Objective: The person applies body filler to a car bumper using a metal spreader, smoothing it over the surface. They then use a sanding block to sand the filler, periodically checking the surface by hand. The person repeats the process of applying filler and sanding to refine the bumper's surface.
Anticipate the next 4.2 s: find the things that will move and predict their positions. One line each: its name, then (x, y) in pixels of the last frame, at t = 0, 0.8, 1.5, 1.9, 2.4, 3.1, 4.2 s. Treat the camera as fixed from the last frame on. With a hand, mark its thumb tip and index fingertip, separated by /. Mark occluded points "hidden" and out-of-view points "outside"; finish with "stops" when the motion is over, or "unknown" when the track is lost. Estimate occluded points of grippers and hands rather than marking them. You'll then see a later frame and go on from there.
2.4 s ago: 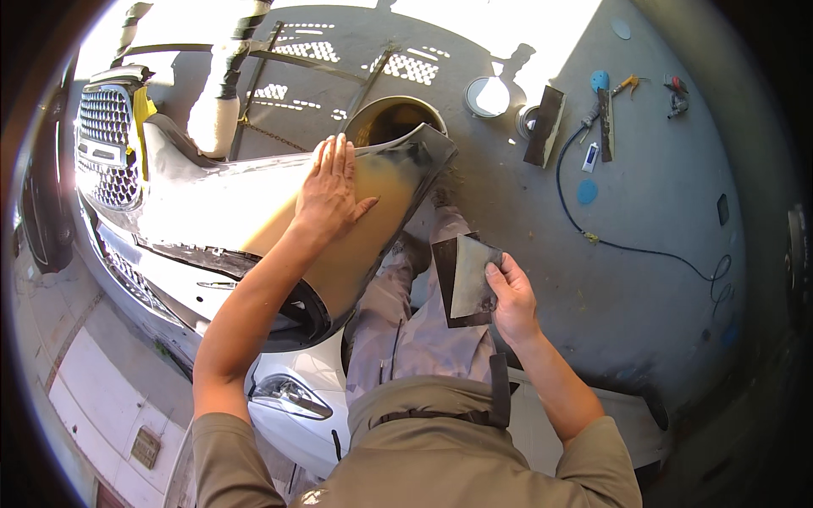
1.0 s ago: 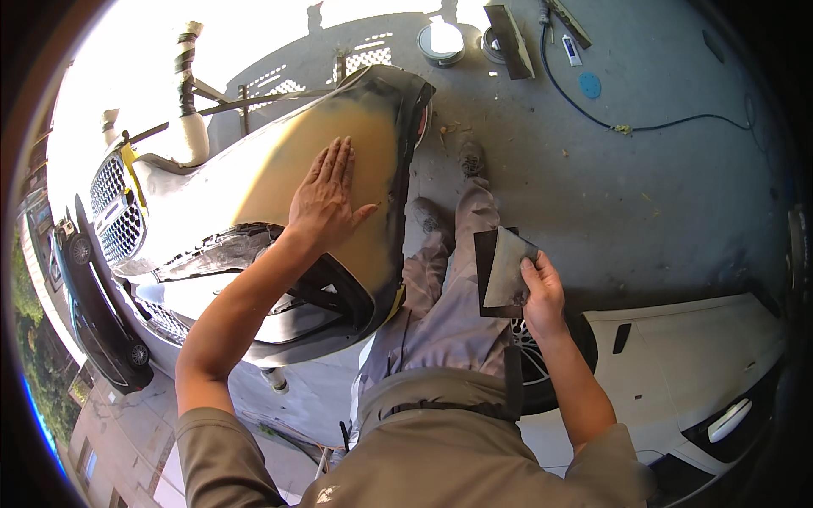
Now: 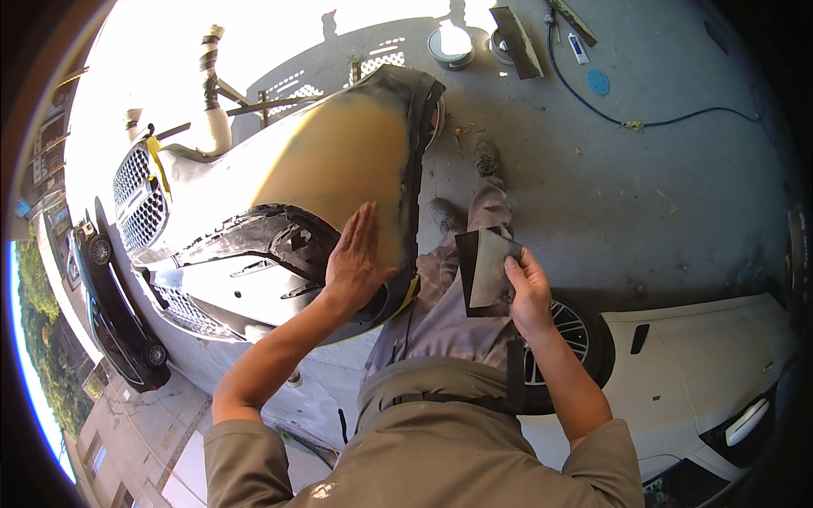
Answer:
small beige-grey filler spreader: (493, 268) (490, 269) (491, 265) (479, 263) (486, 246) (491, 236) (476, 243)
rectangular steel spreader blade: (467, 271) (466, 272) (470, 271) (458, 270) (465, 252) (472, 241) (456, 250)
left hand: (393, 263)/(372, 210) (359, 215)/(319, 166) (386, 257)/(350, 203) (360, 193)/(306, 158) (310, 197)/(313, 143) (327, 166)/(297, 126) (303, 232)/(261, 196)
right hand: (509, 258)/(498, 249) (505, 259)/(494, 250) (507, 254)/(497, 246) (497, 252)/(485, 243) (501, 235)/(491, 229) (506, 224)/(495, 218) (492, 229)/(480, 223)

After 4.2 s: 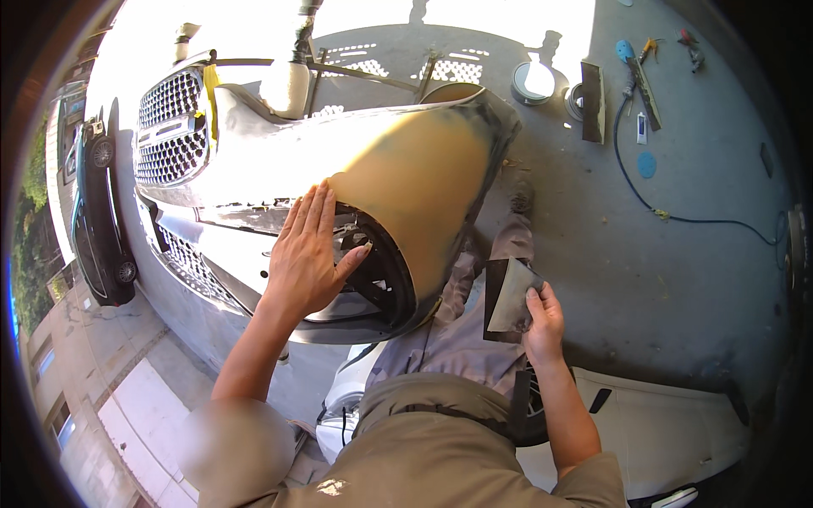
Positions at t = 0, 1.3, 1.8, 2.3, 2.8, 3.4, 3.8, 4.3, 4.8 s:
small beige-grey filler spreader: (513, 296) (523, 300) (526, 300) (529, 310) (538, 324) (627, 308) (716, 249) (640, 404) (613, 488)
rectangular steel spreader blade: (494, 296) (502, 300) (506, 299) (510, 308) (484, 335) (530, 381) (653, 399) (616, 408) (594, 427)
left hand: (364, 239)/(327, 182) (412, 237)/(372, 173) (404, 218)/(364, 160) (453, 221)/(431, 165) (462, 325)/(470, 326) (503, 368)/(517, 340) (640, 385)/(653, 355) (587, 417)/(596, 366) (583, 441)/(573, 406)
right hand: (532, 289)/(523, 279) (540, 294)/(532, 282) (544, 295)/(536, 284) (547, 304)/(539, 293) (564, 316)/(551, 290) (602, 320)/(648, 294) (709, 255)/(725, 239) (637, 417)/(630, 384) (634, 477)/(613, 506)

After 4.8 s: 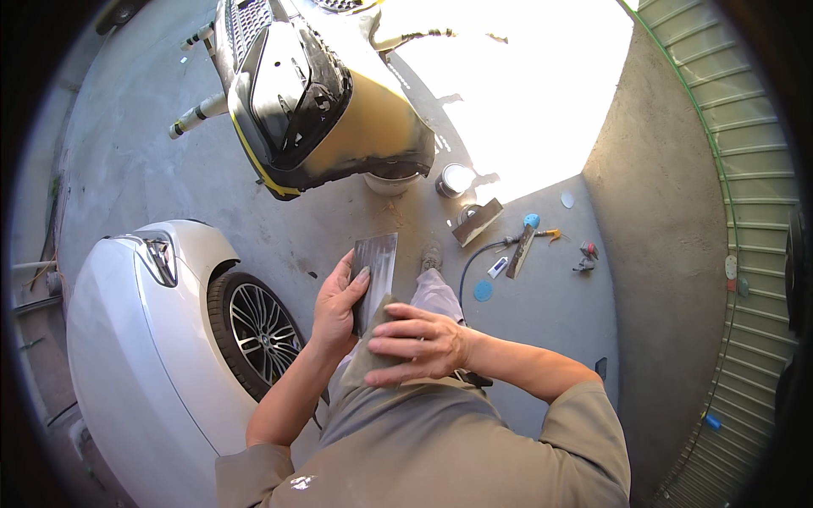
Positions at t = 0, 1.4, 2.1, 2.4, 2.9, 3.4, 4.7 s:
small beige-grey filler spreader: (376, 343) (536, 192) (554, 207) (553, 169) (552, 196) (532, 209) (468, 204)
rectangular steel spreader blade: (373, 279) (513, 184) (543, 185) (543, 188) (551, 234) (478, 190) (453, 219)
left hand: (363, 274)/(367, 246) (513, 170)/(501, 158) (536, 173)/(526, 156) (530, 172)/(523, 155) (541, 201)/(538, 192) (475, 180)/(479, 173) (418, 176)/(410, 155)
right hand: (400, 356)/(373, 367) (531, 164)/(526, 184) (561, 161)/(547, 181) (546, 172)/(565, 178) (552, 173)/(544, 195) (539, 186)/(523, 185) (470, 196)/(460, 197)

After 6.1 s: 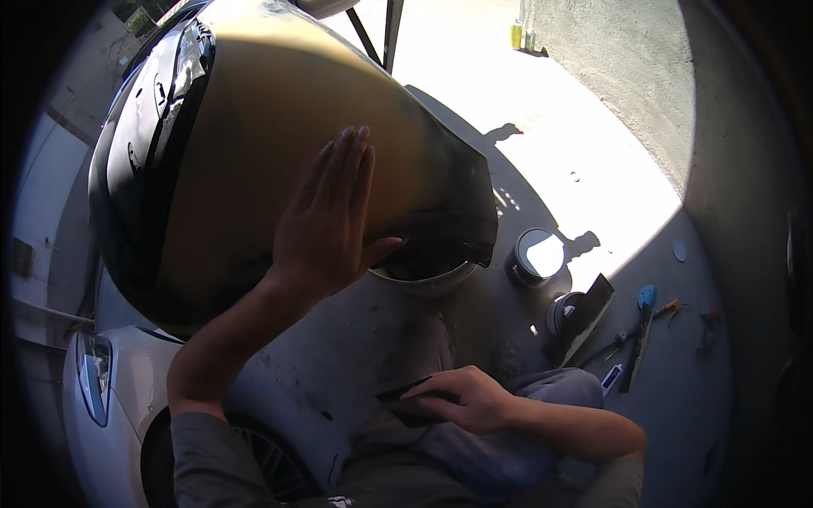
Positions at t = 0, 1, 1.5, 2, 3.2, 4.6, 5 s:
small beige-grey filler spreader: (417, 408) (424, 413) (428, 399) (427, 388) (437, 365) (587, 346) (645, 416)
rectangular steel spreader blade: (400, 392) (401, 401) (397, 392) (396, 384) (404, 383) (477, 366) (513, 341)
left hand: (396, 241)/(364, 150) (402, 225)/(389, 138) (258, 303)/(204, 247) (289, 216)/(229, 136) (403, 378)/(413, 362) (452, 354)/(468, 339) (508, 317)/(515, 323)
right hand: (423, 406)/(405, 395) (432, 410)/(415, 400) (433, 391)/(419, 383) (431, 382)/(418, 373) (450, 343)/(442, 342) (589, 352)/(591, 343) (661, 396)/(652, 388)

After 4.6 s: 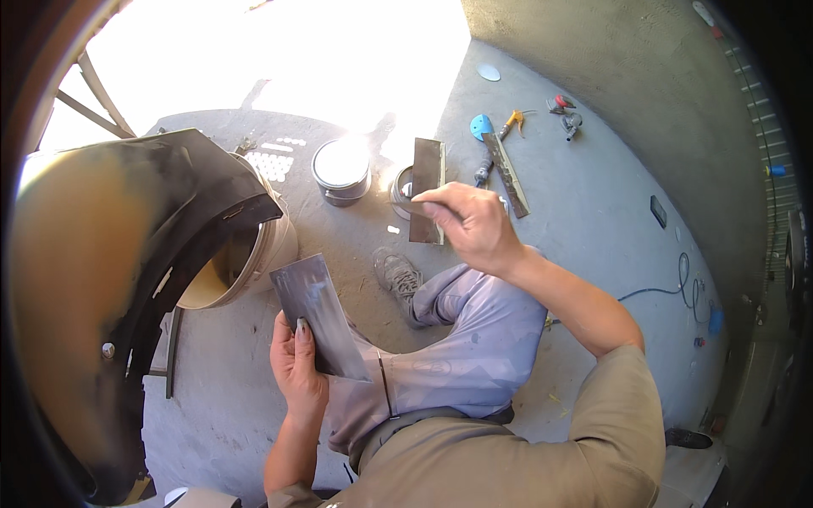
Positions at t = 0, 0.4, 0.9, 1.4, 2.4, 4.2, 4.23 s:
small beige-grey filler spreader: (419, 208) (556, 223) (442, 260) (455, 287) (500, 200) (494, 189) (507, 175)
rectangular steel spreader blade: (319, 317) (366, 257) (328, 176) (350, 166) stops
long wide steel spreader with filler along its edge: (428, 184) (428, 184) (422, 197) (428, 205) (448, 220) (438, 227) (441, 229)
left hand: (303, 321)/(306, 296) (349, 240)/(360, 240) (320, 176)/(309, 170) (415, 232)/(412, 215) (418, 252)/(416, 217) (413, 238)/(408, 220) (416, 241)/(411, 224)
right hand: (425, 211)/(422, 202) (557, 196)/(542, 195) (432, 238)/(428, 238) (451, 252)/(440, 260) (483, 209)/(507, 180) (474, 212)/(491, 179) (487, 186)/(507, 162)

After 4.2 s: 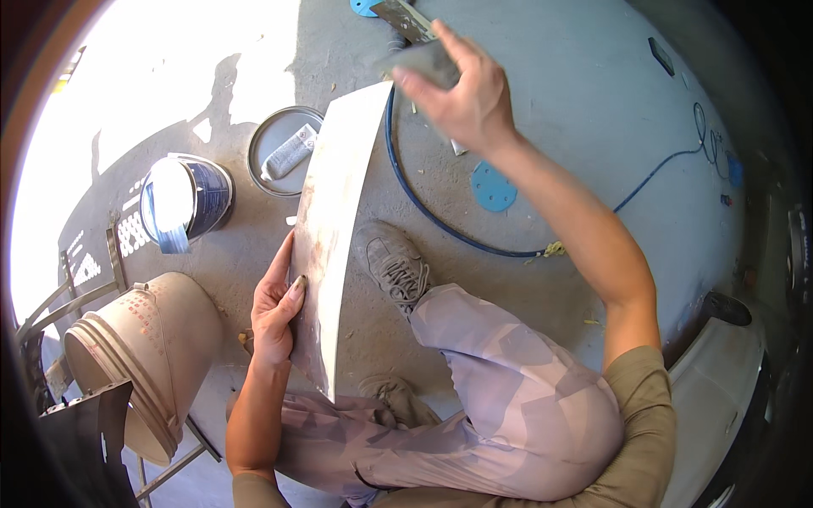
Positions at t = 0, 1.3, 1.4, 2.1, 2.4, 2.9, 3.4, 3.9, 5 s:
small beige-grey filler spreader: (419, 67) (463, 225) (472, 223) (451, 186) (382, 196) (313, 250) (299, 295) (304, 319) (368, 250)
rectangular steel spreader blade: (169, 211) (169, 211) (169, 211) (169, 218) (172, 223) (177, 223) (185, 222) (261, 318) (281, 319)
long wide steel spreader with filler along its edge: (333, 232) (408, 161) (428, 146) (464, 121) (458, 141) stops
left hand: (298, 283)/(293, 231) (379, 201)/(359, 161) (399, 188)/(379, 142) (168, 226)/(148, 235) (165, 228)/(156, 240) (179, 212)/(148, 222) (186, 196)/(162, 217) (251, 318)/(244, 287) (278, 317)/(265, 292)
right hand: (380, 111)/(409, 38) (439, 169)/(445, 162) (447, 170)/(444, 175) (446, 153)/(441, 167) (390, 183)/(380, 179) (338, 273)/(304, 259) (325, 323)/(295, 333) (337, 344)/(302, 365) (338, 260)/(376, 229)

